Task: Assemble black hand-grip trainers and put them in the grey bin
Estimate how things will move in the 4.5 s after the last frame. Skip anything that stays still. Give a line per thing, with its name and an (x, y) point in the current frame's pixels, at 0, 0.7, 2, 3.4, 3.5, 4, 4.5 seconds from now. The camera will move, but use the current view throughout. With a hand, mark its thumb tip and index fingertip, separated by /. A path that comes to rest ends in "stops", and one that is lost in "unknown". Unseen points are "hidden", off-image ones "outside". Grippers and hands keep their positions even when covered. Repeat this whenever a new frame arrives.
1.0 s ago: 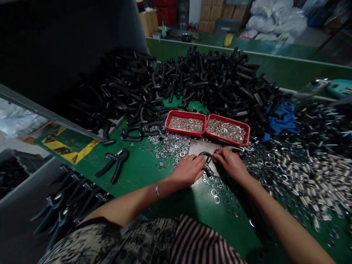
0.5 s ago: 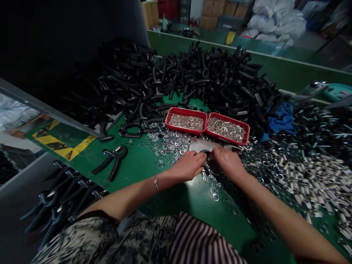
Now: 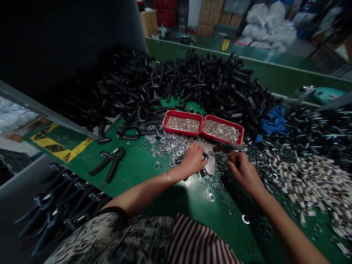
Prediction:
wooden-handled hammer: (238, 166) (225, 175) (266, 184) stops
red-handled screwdriver: hidden (232, 158) (227, 144) (214, 145) (213, 145) (200, 144) (225, 160)
left hand: (206, 160)/(204, 153) (199, 170)/(196, 149) (199, 165)/(197, 153) (198, 164)/(196, 152) (198, 164)/(196, 152) (198, 162)/(196, 152) (186, 128)/(187, 127)
right hand: (228, 162)/(231, 158) (214, 169)/(211, 166) (222, 144)/(221, 143) (210, 144)/(210, 144) (209, 146)/(210, 146) (196, 147)/(198, 148) (226, 151)/(230, 151)

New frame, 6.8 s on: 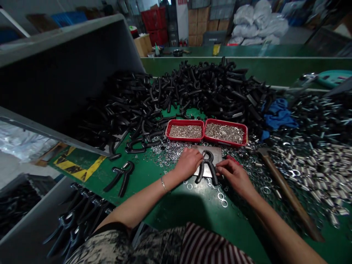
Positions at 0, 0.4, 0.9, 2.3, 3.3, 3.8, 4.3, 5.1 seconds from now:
wooden-handled hammer: (286, 191) (286, 191) (286, 191) (289, 168) (240, 174) (244, 181) (243, 174) (232, 162)
left hand: (204, 160)/(202, 160) (205, 160)/(202, 161) (206, 161)/(203, 162) (187, 129)/(188, 128) (202, 148)/(204, 148) (206, 149)/(205, 149) (205, 152)/(204, 149) (209, 170)/(203, 162)
right hand: (218, 167)/(219, 166) (219, 163)/(220, 166) (215, 161)/(217, 164) (276, 169)/(280, 169) (231, 169)/(231, 178) (237, 173)/(233, 179) (238, 169)/(235, 174) (223, 160)/(227, 165)

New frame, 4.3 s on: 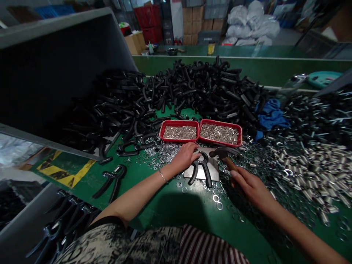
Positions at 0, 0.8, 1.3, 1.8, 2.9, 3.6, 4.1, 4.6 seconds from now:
black hand-grip trainer: (201, 168) (203, 166) (168, 171) (114, 179) stops
wooden-handled hammer: (238, 176) (227, 163) (235, 175) (244, 187) (249, 197) stops
black grip handle with short head: hidden hidden hidden hidden (161, 162) (172, 156) (189, 174) (193, 169)
left hand: (200, 153)/(199, 150) (203, 172)/(198, 164) (160, 177)/(159, 173) (110, 173)/(104, 168) (160, 167)/(167, 162) (177, 162)/(179, 156) (204, 179)/(203, 173) (204, 173)/(205, 169)
right hand: (232, 171)/(230, 176) (218, 162)/(221, 167) unknown

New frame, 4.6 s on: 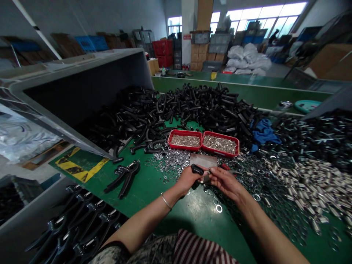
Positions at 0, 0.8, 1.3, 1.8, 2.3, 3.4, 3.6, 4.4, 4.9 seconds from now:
black grip handle with short head: (197, 171) (204, 170) (209, 179) (186, 158) (200, 160) (205, 167) (208, 177) (205, 167) (203, 168)
silver metal spring: (208, 173) (215, 168) (214, 170) (186, 148) (199, 151) (202, 157) (209, 165) (202, 156) (198, 152)
adjusting bolt with black knob: hidden hidden hidden hidden hidden hidden hidden (262, 148) (216, 165)
small metal washer: hidden hidden hidden (182, 186) hidden (209, 167) hidden hidden hidden
left hand: (207, 174)/(207, 171) (210, 170)/(205, 165) (221, 185)/(219, 181) (192, 152)/(191, 153) (204, 153)/(204, 155) (208, 159)/(209, 161) (215, 169)/(213, 171) (209, 158)/(209, 164) (205, 152)/(206, 158)
right hand: (211, 170)/(210, 170) (219, 164)/(221, 164) (215, 164)/(216, 166) (187, 194)/(186, 197) (189, 189)/(188, 190) (210, 169)/(212, 167) (215, 170)/(209, 177) (261, 149)/(264, 149) (222, 170)/(219, 170)

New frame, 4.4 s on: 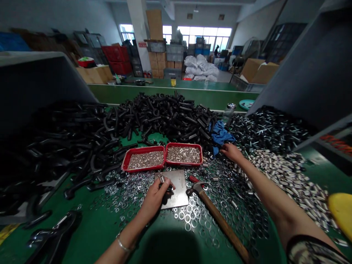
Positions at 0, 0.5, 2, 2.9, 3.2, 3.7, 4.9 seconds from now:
wooden-handled hammer: (219, 219) hidden hidden hidden hidden hidden (206, 208)
black grip handle with short head: (167, 192) (162, 197) (163, 209) (159, 200) (163, 197) (166, 196) (169, 195)
silver metal spring: (162, 180) (154, 177) (158, 186) (151, 184) (155, 182) (161, 186) hidden
adjusting bolt with black knob: (222, 149) (177, 188) (168, 199) (164, 194) (168, 190) hidden hidden
left hand: (168, 180)/(171, 186) (161, 176)/(166, 180) (164, 188)/(165, 191) (158, 186)/(161, 188) (160, 183)/(163, 184) (167, 186)/(169, 184) (182, 180)/(179, 176)
right hand: (221, 150)/(224, 150) (183, 194)/(181, 193) (170, 198)/(172, 214) (162, 198)/(168, 202) (164, 193)/(170, 195) (169, 192)/(172, 203) (190, 202)/(188, 202)

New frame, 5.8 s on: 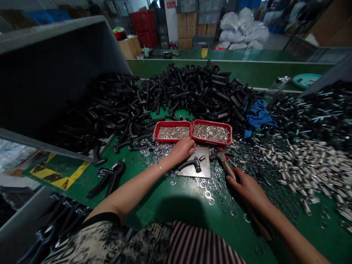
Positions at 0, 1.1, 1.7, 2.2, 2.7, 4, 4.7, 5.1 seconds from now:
wooden-handled hammer: (239, 187) (230, 173) hidden hidden (235, 186) stops
black grip handle with short head: (191, 164) (193, 165) (199, 169) (204, 166) (195, 176) (207, 175) (205, 177) (202, 190)
black grip handle with curved head: hidden hidden hidden hidden hidden (186, 167) (195, 162) (197, 175)
silver metal spring: (202, 158) hidden (208, 160) (217, 166) (207, 163) (208, 156) (208, 156) (207, 173)
left hand: (196, 148)/(195, 149) (203, 169)/(197, 152) (205, 181)/(195, 155) (153, 125)/(156, 123) unknown
right hand: (229, 176)/(230, 173) (224, 171)/(223, 173) (213, 163)/(212, 156) (216, 170)/(214, 163) (208, 164)/(206, 164) (209, 156)/(210, 161) (206, 158)/(208, 166) (200, 173)/(198, 177)

